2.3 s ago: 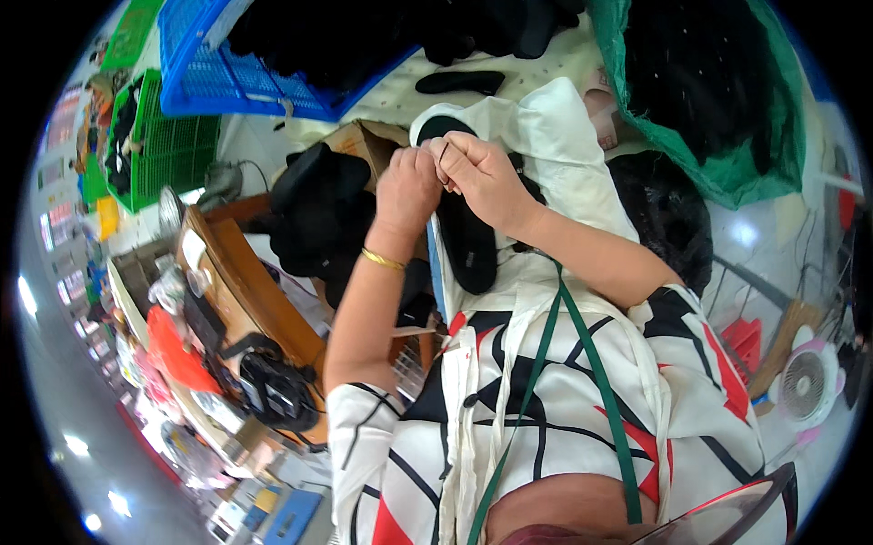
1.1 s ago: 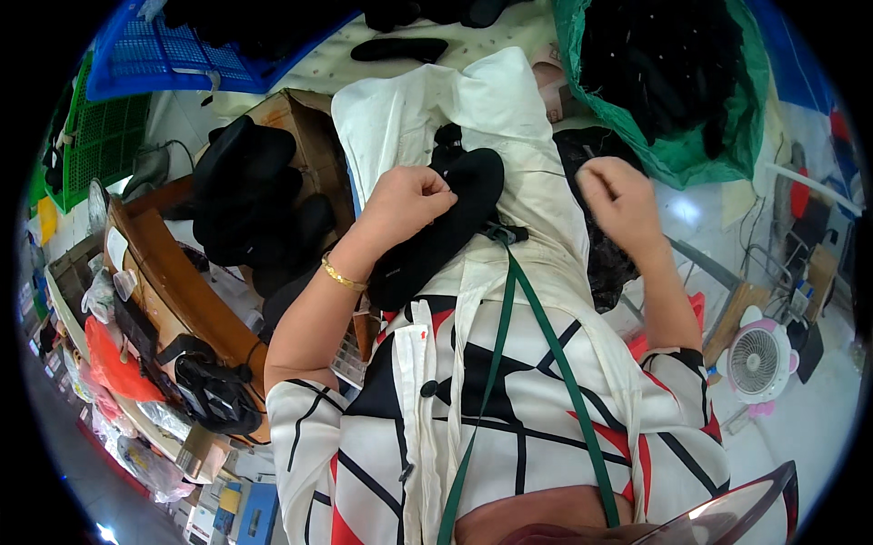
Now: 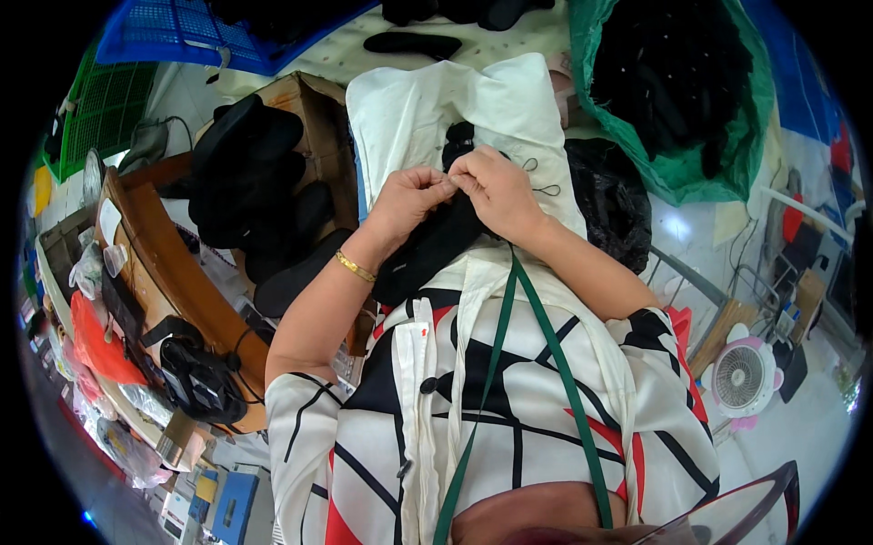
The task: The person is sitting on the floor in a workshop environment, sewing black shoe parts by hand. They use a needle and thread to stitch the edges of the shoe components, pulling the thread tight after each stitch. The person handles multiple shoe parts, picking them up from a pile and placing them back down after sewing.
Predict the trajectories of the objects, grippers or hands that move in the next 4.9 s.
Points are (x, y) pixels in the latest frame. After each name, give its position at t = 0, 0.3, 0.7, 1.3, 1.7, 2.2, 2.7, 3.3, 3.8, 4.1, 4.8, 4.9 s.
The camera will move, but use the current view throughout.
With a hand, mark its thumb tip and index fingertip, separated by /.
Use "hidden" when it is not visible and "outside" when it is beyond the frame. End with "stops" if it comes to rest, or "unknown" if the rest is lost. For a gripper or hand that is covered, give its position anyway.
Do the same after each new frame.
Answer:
black cloth shoe: (434, 238) (446, 225) (449, 227) (444, 222) (445, 222) (453, 223) (446, 229) (444, 232) (456, 218) stops
sewing needle with black thread: (449, 177) (543, 172) (666, 208) (654, 197) (683, 208) (507, 196) (466, 185) (472, 183) (667, 182) (669, 172) (807, 135) (727, 91)
left hand: (456, 182)/(455, 189) (441, 176)/(442, 184) (441, 176)/(439, 187) (453, 181)/(432, 178) (454, 175)/(441, 160) (462, 179)/(448, 183) (452, 194)/(449, 203) (456, 192)/(453, 192) (451, 187)/(446, 184) (456, 190)/(453, 185) (470, 179)/(466, 174) (464, 174)/(458, 171)
right hand: (459, 178)/(460, 173) (556, 166)/(547, 167) (676, 209)/(677, 214) (672, 199)/(671, 205) (697, 207)/(700, 202) (512, 205)/(518, 197) (487, 192)/(485, 186) (492, 176)/(487, 175) (690, 181)/(685, 185) (691, 169)/(687, 175) (814, 135)/(807, 120) (744, 96)/(736, 83)

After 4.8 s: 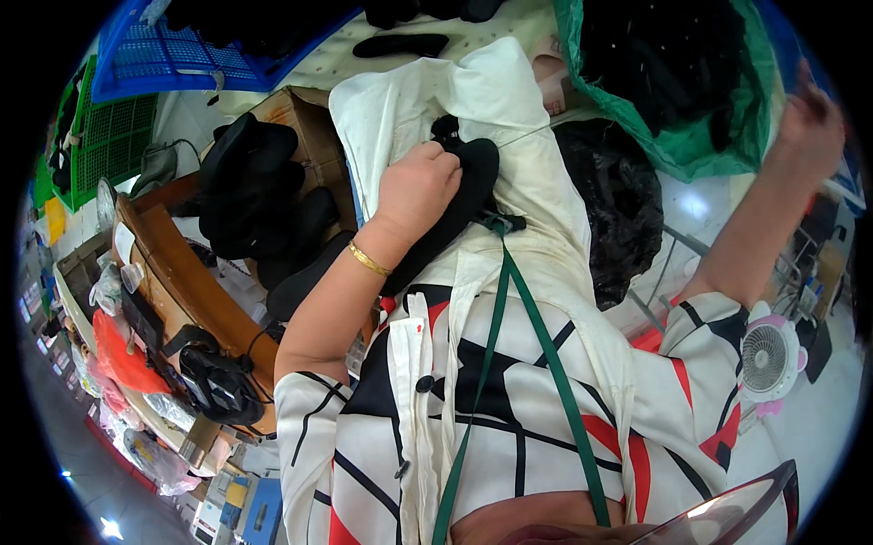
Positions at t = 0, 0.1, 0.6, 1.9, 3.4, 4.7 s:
black cloth shoe: (447, 218) (449, 216) (439, 219) (438, 222) (429, 193) hidden
sewing needle with black thread: (799, 82) (704, 44) (491, 144) (473, 151) (500, 151) (549, 124)
small thread snips: (499, 222) (499, 222) (499, 222) (462, 169) hidden (471, 215)
left hand: (455, 170)/(451, 166) (448, 166)/(443, 164) (443, 159)/(444, 164) (445, 157)/(448, 164) (432, 187)/(424, 209) (440, 142)/(438, 124)
right hand: (806, 81)/(796, 66) (723, 46)/(712, 33) (494, 164)/(502, 156) (466, 182)/(481, 173) (482, 169)/(504, 174) (562, 129)/(555, 131)

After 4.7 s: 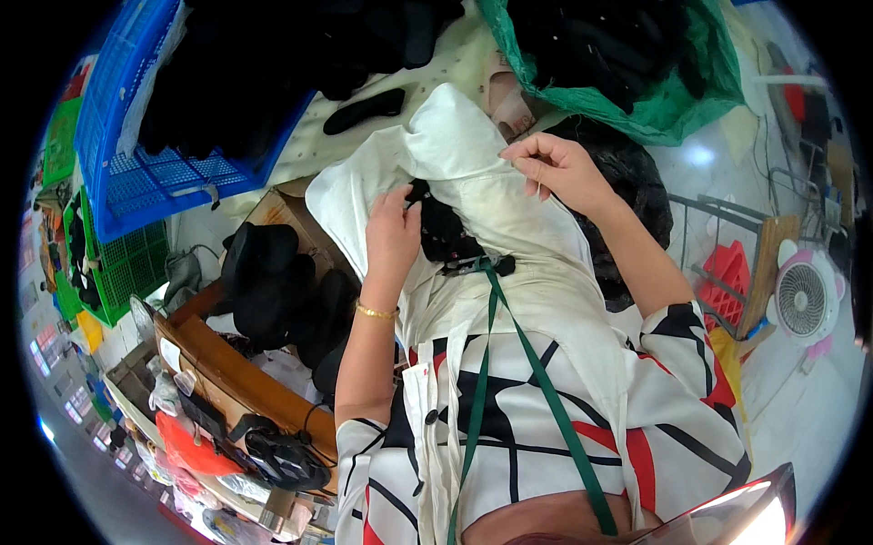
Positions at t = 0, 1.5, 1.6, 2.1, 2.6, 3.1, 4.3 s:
sewing needle with black thread: (503, 159) (424, 207) (424, 208) (433, 255) (430, 268) (436, 274) (477, 212)
black fabric flower ornament: hidden (442, 228) (442, 228) (447, 263) (449, 273) (458, 285) (429, 262)
left hand: (417, 207)/(411, 190) (421, 245)/(426, 237) (420, 245)/(425, 237) (421, 271)/(413, 257) (422, 280)/(416, 264) (433, 291)/(425, 274) (423, 270)/(415, 260)
right hand: (517, 161)/(512, 164) (425, 204)/(427, 211) (426, 205)/(426, 212) (450, 250)/(443, 249) (459, 258)/(443, 258) (450, 272)/(444, 271) (488, 201)/(486, 203)

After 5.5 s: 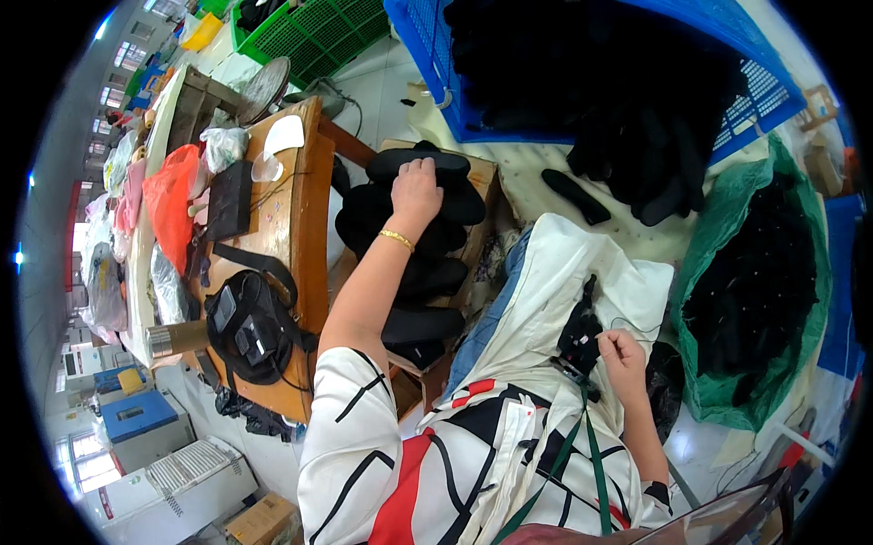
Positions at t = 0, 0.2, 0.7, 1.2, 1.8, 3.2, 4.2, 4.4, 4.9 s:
black cloth shoe: (419, 166) (416, 167) (434, 118) (554, 324) (580, 326) (575, 311) (567, 314) (564, 315) (587, 322)
sewing needle with black thread: (597, 337) (597, 338) (612, 326) (615, 320) (619, 294) (566, 321) (559, 303) (565, 303) (655, 302)
left hand: (437, 190)/(432, 167) (430, 179)/(429, 164) (424, 141)/(421, 127) (490, 313)/(483, 291) (560, 351)/(545, 332) (560, 311)/(552, 310) (557, 318)/(552, 318) (559, 326)/(553, 322) (570, 321)/(555, 318)
right hand: (602, 340)/(599, 341) (602, 342)/(599, 344) (616, 329)/(611, 334) (619, 321)/(612, 319) (622, 299)/(612, 297) (573, 329)/(570, 328) (570, 314)/(572, 310) (570, 318)/(572, 308) (654, 310)/(653, 306)

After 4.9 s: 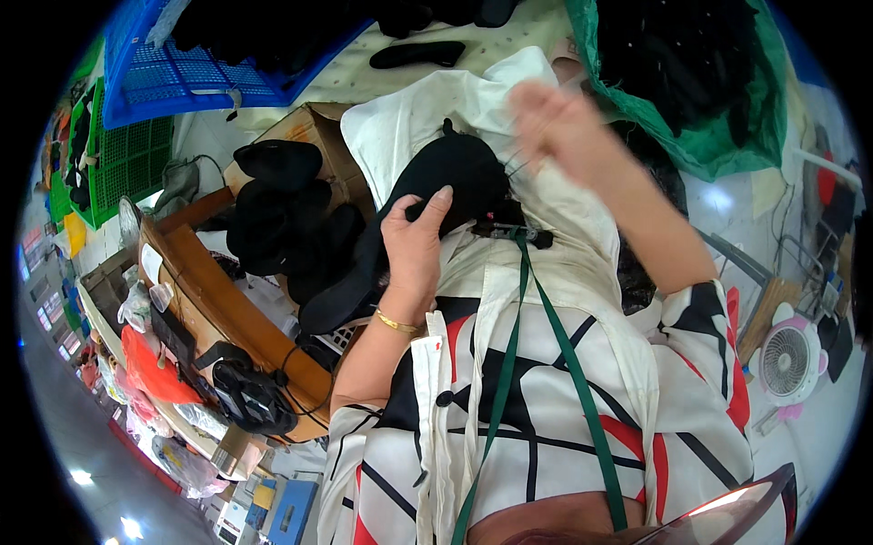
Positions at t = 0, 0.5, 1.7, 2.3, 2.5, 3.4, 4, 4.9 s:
black cloth shoe: (436, 191) (493, 173) (483, 171) (476, 165) (477, 164) (476, 162) stops
sewing needle with black thread: (518, 102) (725, 106) (631, 140) (493, 204) (491, 206) (502, 215) (511, 212) (504, 206)
black fabric flower ornament: hidden hidden (482, 219) (483, 217) (482, 218) (500, 228) (507, 227) (505, 209)
left hand: (445, 191)/(435, 196) (507, 199)/(497, 184) (479, 208)/(481, 201) (473, 200)/(487, 207) (474, 199)/(486, 207) (488, 211)/(490, 205) (499, 213)/(499, 205) (497, 219)/(498, 215)
right hand: (524, 112)/(520, 108) (742, 103)/(739, 104) (642, 135)/(637, 128) (513, 210)/(505, 203) (512, 215)/(503, 210) (515, 217)/(513, 220) (521, 219)/(518, 219) (509, 225)/(498, 195)

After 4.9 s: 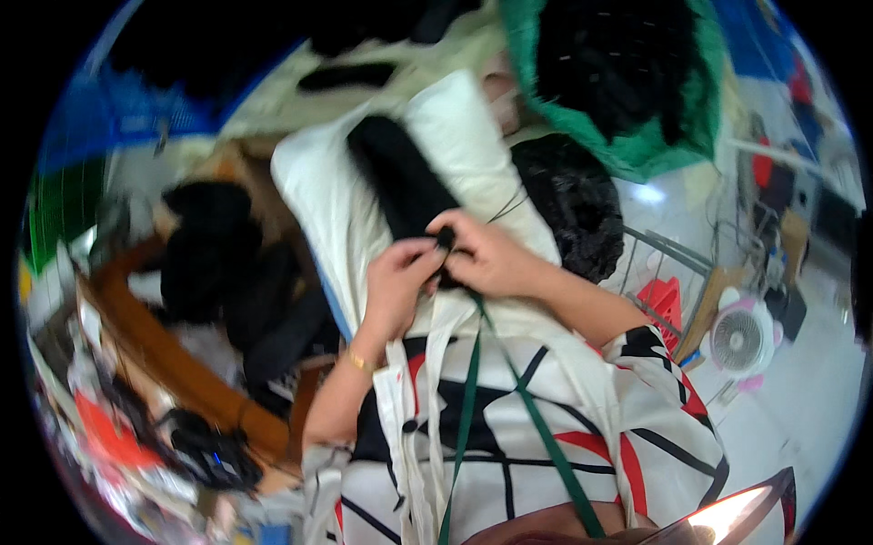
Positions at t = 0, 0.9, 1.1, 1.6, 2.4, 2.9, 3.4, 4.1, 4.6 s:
black cloth shoe: (406, 191) (399, 201) stops
sewing needle with black thread: (443, 240) (420, 215) (411, 245) (494, 202) (530, 152) (443, 247) (426, 244) (422, 258) (402, 263)
black fabric flower ornament: (445, 243) (425, 256) (422, 271) (434, 269) (430, 272) (430, 275) (431, 271) (431, 272) (428, 279)
left hand: (437, 253)/(437, 248) (411, 258)/(408, 250) (414, 260)/(411, 251) (424, 278)/(420, 265) (415, 276)/(414, 265) (412, 279)/(416, 268) (406, 283)/(418, 271) (410, 284)/(418, 271) (412, 288)/(420, 269)
right hand: (451, 260)/(437, 230) (426, 228)/(424, 223) (423, 252)/(423, 242) (510, 171)/(502, 187) (551, 145)/(549, 123) (453, 252)/(452, 257) (450, 244)/(441, 238) (446, 258)/(436, 254) (420, 257)/(420, 241)

